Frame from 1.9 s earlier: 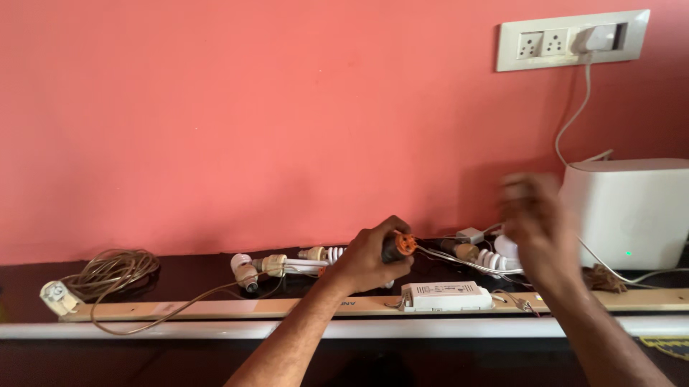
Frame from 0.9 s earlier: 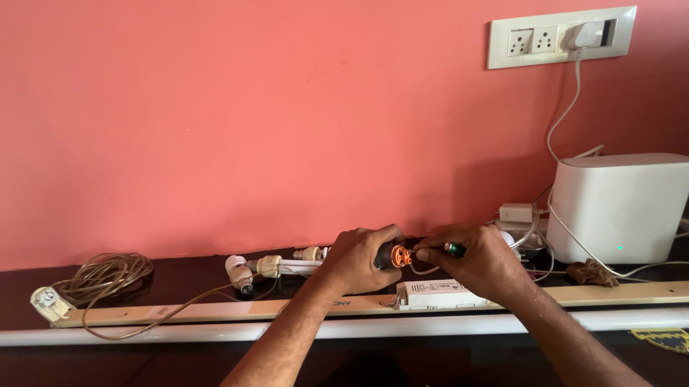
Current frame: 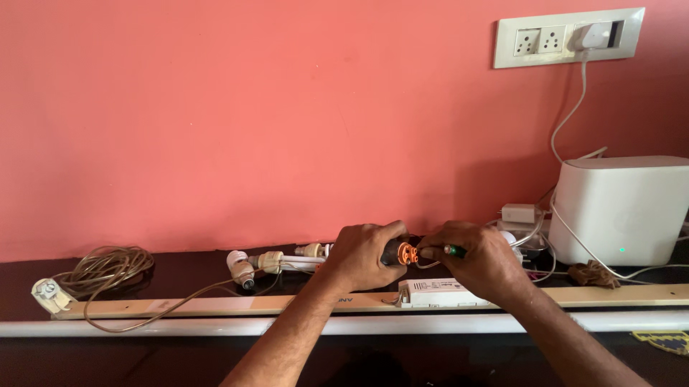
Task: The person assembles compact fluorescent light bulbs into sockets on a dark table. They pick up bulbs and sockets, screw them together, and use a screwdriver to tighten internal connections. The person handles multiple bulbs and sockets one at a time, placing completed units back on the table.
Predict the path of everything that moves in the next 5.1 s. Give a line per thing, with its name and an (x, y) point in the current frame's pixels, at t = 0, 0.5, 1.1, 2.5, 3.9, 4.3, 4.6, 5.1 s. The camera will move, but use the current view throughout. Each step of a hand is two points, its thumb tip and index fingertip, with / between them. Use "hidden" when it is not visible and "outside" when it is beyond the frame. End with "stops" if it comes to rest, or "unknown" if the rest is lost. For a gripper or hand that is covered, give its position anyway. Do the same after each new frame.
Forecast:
green screwdriver: (453, 250) (447, 255) (458, 253) (534, 199) (463, 225) stops
short two-strand wire: (431, 264) (431, 270) (435, 270) (456, 242) (455, 263) stops
left hand: (399, 267)/(400, 242) (401, 265)/(405, 240) (409, 270)/(410, 246) (415, 257)/(403, 244) (420, 258)/(410, 243) stops
right hand: (428, 253)/(422, 245) (428, 255)/(421, 244) (439, 251)/(430, 235) (555, 174)/(539, 171) (481, 224)/(514, 213) (480, 226)/(516, 217) (479, 227)/(515, 218) (479, 217)/(505, 206)

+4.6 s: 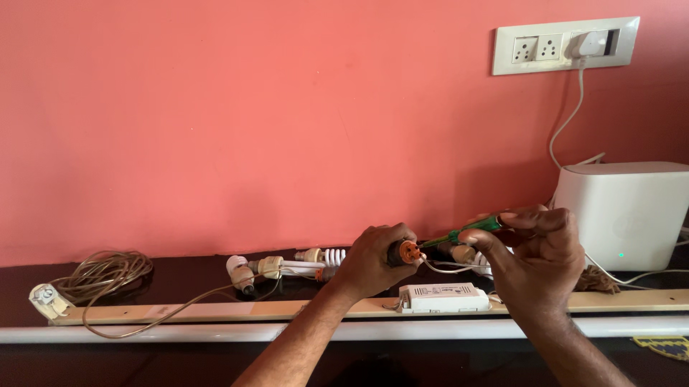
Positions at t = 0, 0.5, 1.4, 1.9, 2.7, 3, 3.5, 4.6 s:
spiral CFL bulb in orange and grey socket: (397, 254) (401, 254) (405, 258) (401, 255) (379, 228) (391, 238) (390, 243) (391, 244)
green screwdriver: (461, 233) (460, 229) (468, 224) (463, 223) (452, 212) (534, 207) (460, 249) (466, 245)
short two-strand wire: (458, 269) (458, 272) (461, 277) (457, 273) (443, 237) (452, 256) (427, 257) (439, 258)
left hand: (421, 264)/(411, 247) (421, 267)/(415, 249) (421, 273)/(417, 254) (420, 270)/(415, 254) (396, 237)/(389, 228) (404, 254)/(397, 236) (402, 257)/(396, 236) (396, 255)/(385, 228)
right hand: (479, 232)/(515, 223) (480, 222)/(505, 211) (486, 215)/(512, 203) (486, 213)/(504, 202) (480, 217)/(498, 201) (551, 188)/(546, 175) (431, 257)/(434, 246) (438, 243)/(442, 237)

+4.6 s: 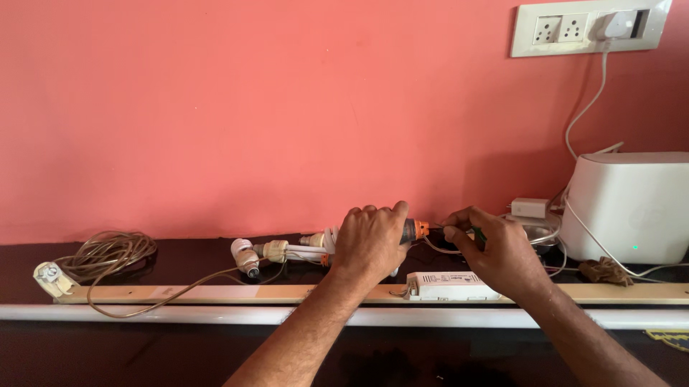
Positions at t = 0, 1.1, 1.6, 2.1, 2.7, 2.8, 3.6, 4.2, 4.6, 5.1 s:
spiral CFL bulb in orange and grey socket: (398, 232) (396, 234) (396, 241) (403, 240) (399, 231) (403, 234) (408, 241) (408, 242) (405, 243) (387, 226)
green screwdriver: (477, 234) (471, 245) (464, 252) (472, 245) (481, 236) (483, 233) hidden hidden hidden hidden
short two-strand wire: (448, 247) (447, 252) (495, 220) (499, 216) (498, 214) (509, 211) (502, 206) (506, 212) (504, 210) (506, 215)
left hand: (403, 244)/(392, 216) (404, 247)/(394, 218) (394, 236)/(398, 229) (418, 256)/(405, 231) (430, 241)/(416, 225) (430, 242)/(418, 228) (433, 253)/(428, 235) (429, 256)/(424, 240) (427, 258)/(427, 235) (417, 233)/(415, 236)
right hand: (448, 233)/(452, 226) (438, 239)/(442, 229) (440, 243)/(453, 236) (453, 228)/(462, 218) (461, 232)/(437, 205) (455, 228)/(452, 214) (459, 230)/(449, 227) (452, 234)/(448, 230) (447, 237)/(445, 232) (450, 245)/(451, 241)

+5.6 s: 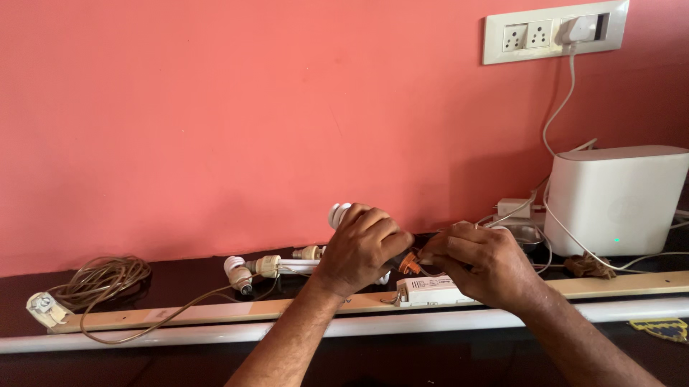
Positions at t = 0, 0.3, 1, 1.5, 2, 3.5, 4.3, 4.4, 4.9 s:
spiral CFL bulb in orange and grey socket: (374, 238) (375, 238) (377, 240) (399, 256) (402, 252) (402, 249) (391, 228) (388, 230) (396, 232)
green screwdriver: hidden hidden hidden hidden (470, 247) (446, 251) (420, 220) (418, 219) (439, 210)
short two-strand wire: (489, 223) (488, 221) (489, 220) (479, 205) (483, 208) (474, 205) (464, 198) (463, 198) (488, 209)
left hand: (403, 240)/(404, 241) (403, 251)/(405, 240) (401, 254)/(406, 238) (413, 265)/(410, 251) (414, 261)/(415, 241) (421, 266)/(409, 235) (413, 245)/(383, 197) (413, 244)/(376, 190) (418, 243)/(406, 204)
right hand: (428, 259)/(430, 255) (426, 263)/(431, 259) (430, 255)/(430, 251) (441, 244)/(435, 241) (438, 244)/(435, 237) (417, 265)/(417, 228) (392, 224)/(393, 212) (391, 220)/(390, 208) (413, 210)/(409, 198)

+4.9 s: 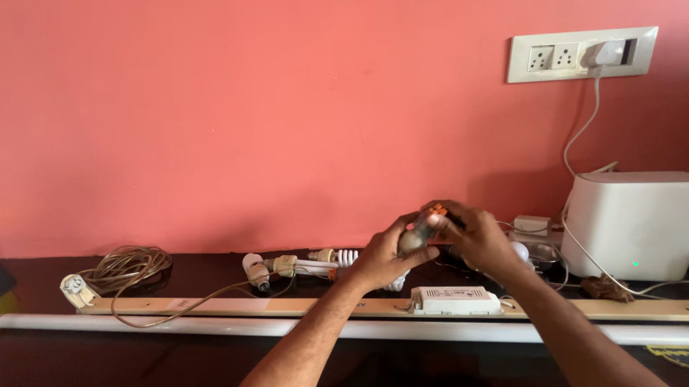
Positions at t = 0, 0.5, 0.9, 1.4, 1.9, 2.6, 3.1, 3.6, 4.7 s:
spiral CFL bulb in orange and grey socket: (412, 241) (409, 234) (430, 253) (421, 247) (418, 242) (448, 227) (437, 217) (448, 219) (437, 212)
green screwdriver: (456, 221) (471, 233) (483, 241) (473, 245) (478, 237) (477, 203) (488, 212) (493, 202) (504, 202)
short two-strand wire: (506, 224) (451, 201) (448, 201) (432, 202) (490, 193) (507, 133) (525, 127) (525, 125) (536, 129)
left hand: (435, 253)/(424, 214) (427, 230)/(416, 214) (448, 248)/(444, 239) (440, 245)/(436, 228) (434, 237)/(433, 227) (424, 247)/(396, 209) (400, 223)/(399, 214) (441, 262)/(440, 232) (435, 267)/(429, 228)
right hand: (431, 220)/(427, 209) (475, 205)/(467, 231) (460, 189)/(455, 211) (449, 191)/(444, 218) (475, 186)/(457, 191) (470, 145)/(456, 153) (478, 140)/(460, 145) (492, 130)/(471, 135) (504, 136)/(489, 137)

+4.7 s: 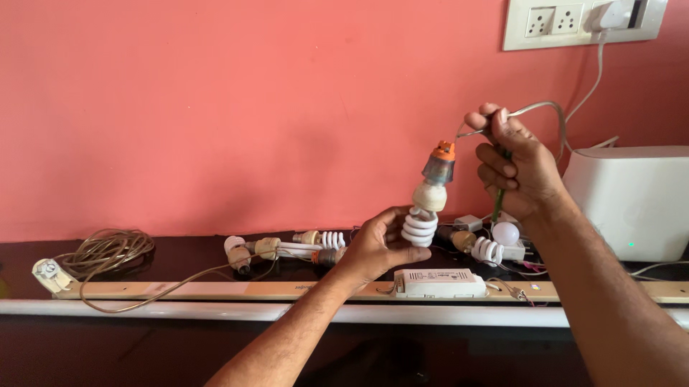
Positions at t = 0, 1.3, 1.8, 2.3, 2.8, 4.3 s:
spiral CFL bulb in orange and grey socket: (430, 197) (392, 239) (406, 246) (372, 228) (371, 224) (402, 203)
green screwdriver: (502, 185) (463, 220) (460, 221) hidden hidden (470, 247)
short two-strand wire: (538, 104) (482, 125) (475, 129) (444, 172) (441, 159) hidden
left hand: (427, 255)/(422, 213) (383, 197)/(409, 207) (401, 212)/(415, 207) (367, 187)/(377, 198) (360, 181)/(374, 190) (344, 173)/(371, 188)
right hand: (503, 113)/(486, 114) (439, 148)/(419, 154) (434, 152)/(415, 159) (426, 180)/(423, 203) (389, 211)/(406, 198) (416, 217)/(415, 195)

